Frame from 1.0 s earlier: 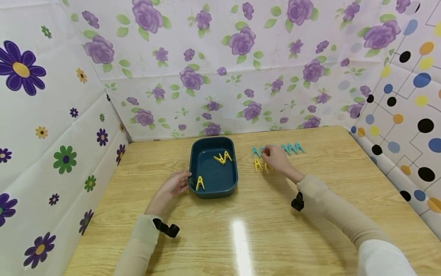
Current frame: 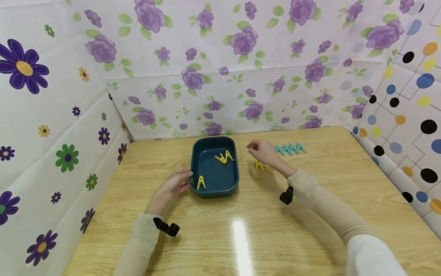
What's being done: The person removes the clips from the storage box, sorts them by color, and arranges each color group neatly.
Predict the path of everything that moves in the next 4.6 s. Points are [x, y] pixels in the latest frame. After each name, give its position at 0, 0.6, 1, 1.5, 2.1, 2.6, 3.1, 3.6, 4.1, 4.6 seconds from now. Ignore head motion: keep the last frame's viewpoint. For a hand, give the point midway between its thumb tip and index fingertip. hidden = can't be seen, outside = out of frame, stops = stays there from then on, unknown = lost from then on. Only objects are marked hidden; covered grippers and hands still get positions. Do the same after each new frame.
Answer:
yellow clothespin: [221, 159] [221, 159] [221, 159] [221, 159] [221, 159] [221, 159] [221, 160] [219, 165] [215, 167] [215, 162]
right hand: [245, 148] [234, 149] [229, 148] [224, 148] [220, 149] [214, 154] [213, 154] [215, 158] stops

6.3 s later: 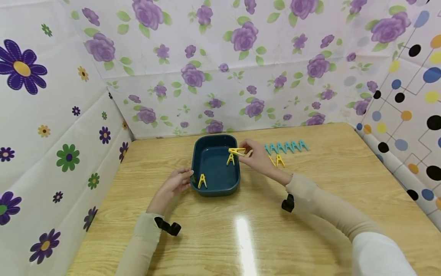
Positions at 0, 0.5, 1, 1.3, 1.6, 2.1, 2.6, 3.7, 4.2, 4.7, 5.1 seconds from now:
yellow clothespin: [236, 151] [248, 151] [259, 153] [266, 152] [271, 152] [282, 153] [287, 157] [288, 159] hidden hidden hidden
right hand: [236, 152] [246, 152] [256, 154] [263, 154] [269, 154] [280, 154] [284, 159] [287, 156] [283, 150] [273, 148] [265, 150]

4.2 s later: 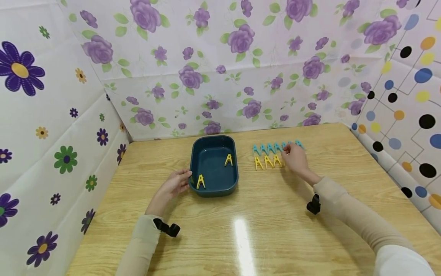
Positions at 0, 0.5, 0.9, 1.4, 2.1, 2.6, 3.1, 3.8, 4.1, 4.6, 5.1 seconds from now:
yellow clothespin: [229, 160] [229, 160] [229, 160] [229, 160] [229, 160] hidden hidden [213, 167] [213, 163] [218, 157] [228, 153]
right hand: [280, 150] [271, 148] [262, 150] [248, 151] [225, 153] [220, 162] [217, 167] [213, 167] [213, 164] [217, 159] [226, 155]

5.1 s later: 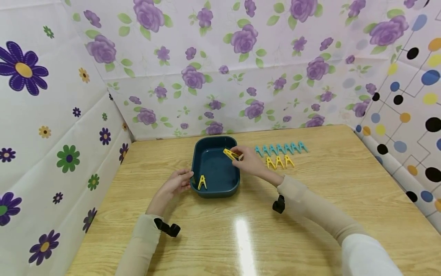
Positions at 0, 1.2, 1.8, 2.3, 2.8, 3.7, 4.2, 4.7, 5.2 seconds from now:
yellow clothespin: [230, 154] [266, 155] [291, 153] [298, 156] [296, 157] stops
right hand: [228, 156] [262, 157] [286, 155] [295, 161] [294, 161] [294, 156] [292, 153] [283, 150] [273, 152]

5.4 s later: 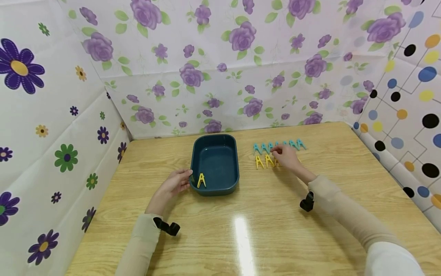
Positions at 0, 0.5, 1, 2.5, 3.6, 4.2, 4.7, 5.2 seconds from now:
yellow clothespin: [201, 180] [201, 180] [201, 180] [201, 180] [204, 180] [206, 179] [208, 168] [218, 159]
right hand: [268, 151] [255, 150] [242, 149] [206, 170] [203, 176] [208, 179] [208, 170] [217, 161]

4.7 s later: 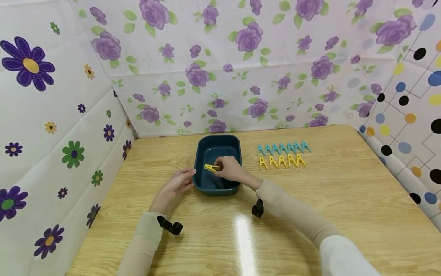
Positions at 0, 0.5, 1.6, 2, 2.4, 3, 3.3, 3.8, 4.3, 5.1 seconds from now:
yellow clothespin: [212, 168] [222, 159] [265, 154] [267, 158] [274, 156] [285, 157] [291, 155] [301, 151] [303, 152] [305, 153]
right hand: [212, 170] [221, 161] [262, 156] [265, 159] [271, 158] [282, 158] [288, 156] [297, 153] [299, 154] [302, 156]

